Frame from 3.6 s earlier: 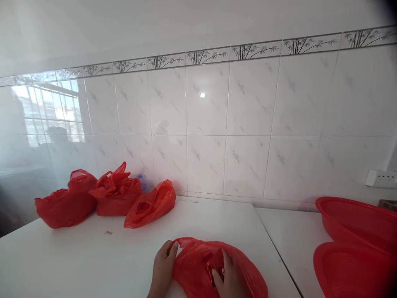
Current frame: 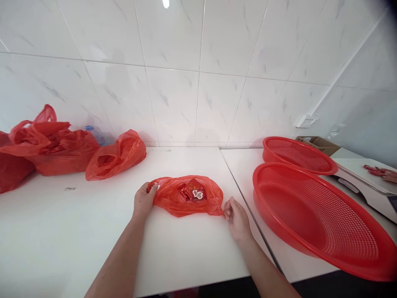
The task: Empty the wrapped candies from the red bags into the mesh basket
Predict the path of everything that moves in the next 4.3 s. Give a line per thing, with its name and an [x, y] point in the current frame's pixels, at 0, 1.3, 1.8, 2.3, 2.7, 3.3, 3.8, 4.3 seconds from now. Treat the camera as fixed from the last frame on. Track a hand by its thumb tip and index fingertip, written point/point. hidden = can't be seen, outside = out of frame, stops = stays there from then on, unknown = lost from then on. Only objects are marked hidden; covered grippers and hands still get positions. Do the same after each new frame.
right hand: [232, 198]/[228, 211] [235, 197]/[234, 210] [235, 197]/[235, 210] [237, 197]/[236, 209] [229, 205]/[234, 201] [227, 209]/[232, 204] [225, 208]/[223, 204] [222, 201]/[227, 207]

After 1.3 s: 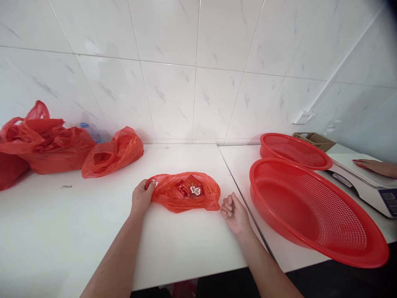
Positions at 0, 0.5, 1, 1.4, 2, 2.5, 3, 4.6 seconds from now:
red plastic bag with candies: [185, 192] [185, 193] [185, 192] [185, 192] [186, 192] [186, 192] [186, 193] [186, 183]
left hand: [156, 182]/[153, 190] [155, 182]/[153, 190] [156, 182]/[152, 191] [155, 182]/[155, 188] [155, 182]/[154, 189] [155, 182]/[153, 190] [154, 185]/[149, 191] [168, 176]/[169, 172]
right hand: [232, 192]/[231, 205] [232, 192]/[232, 205] [234, 192]/[233, 203] [226, 200]/[231, 196] [224, 204]/[229, 199] [222, 203]/[221, 199] [219, 196]/[224, 202] [202, 168]/[201, 166]

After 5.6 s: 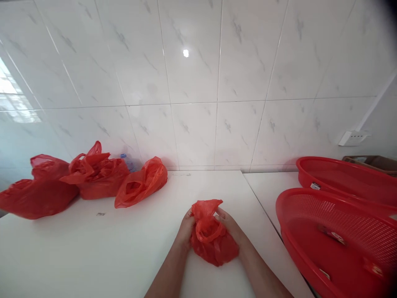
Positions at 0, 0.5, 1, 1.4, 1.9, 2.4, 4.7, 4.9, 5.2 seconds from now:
red plastic bag with candies: [212, 234] [218, 234] [215, 240] [216, 240] [217, 244] [219, 239] hidden [92, 245] [75, 258]
left hand: [204, 216]/[201, 213] [217, 227]/[209, 204] [202, 210]/[202, 211] [204, 211]/[209, 209] [209, 214]/[213, 212] [203, 210]/[207, 203] unknown

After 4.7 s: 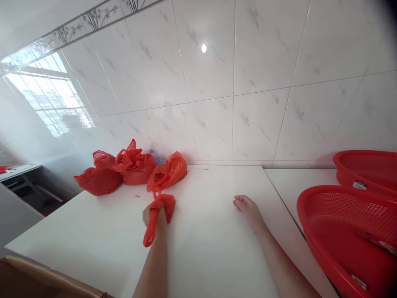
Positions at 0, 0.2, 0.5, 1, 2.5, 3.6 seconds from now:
red plastic bag with candies: hidden [133, 215] [123, 221] stops
red bag stuffed with bags: [167, 173] [167, 173] [167, 173] [169, 173] [189, 183] [193, 188]
right hand: [237, 200]/[234, 198] [237, 201]/[234, 199] [236, 201]/[233, 199] [236, 201]/[233, 199] [196, 211]/[193, 196] [202, 204]/[201, 189]

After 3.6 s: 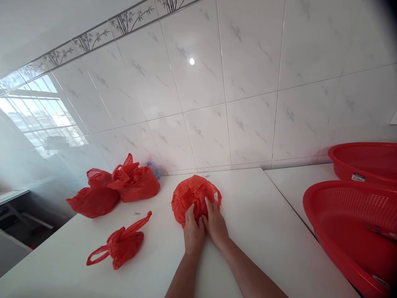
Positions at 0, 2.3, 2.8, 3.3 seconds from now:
red bag stuffed with bags: [196, 199] [186, 191] stops
empty red plastic bag: hidden hidden [230, 209] [237, 198]
right hand: [207, 216]/[205, 199] [244, 219]/[243, 209] [258, 212]/[258, 203] [271, 202]/[272, 204]

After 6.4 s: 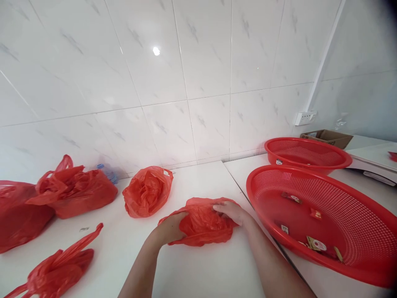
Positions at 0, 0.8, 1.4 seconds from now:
left hand: [180, 217]/[181, 211] [199, 257]/[203, 228] [188, 209]/[189, 201]
right hand: [214, 205]/[214, 212] [216, 196]/[216, 200] [213, 223]/[209, 219]

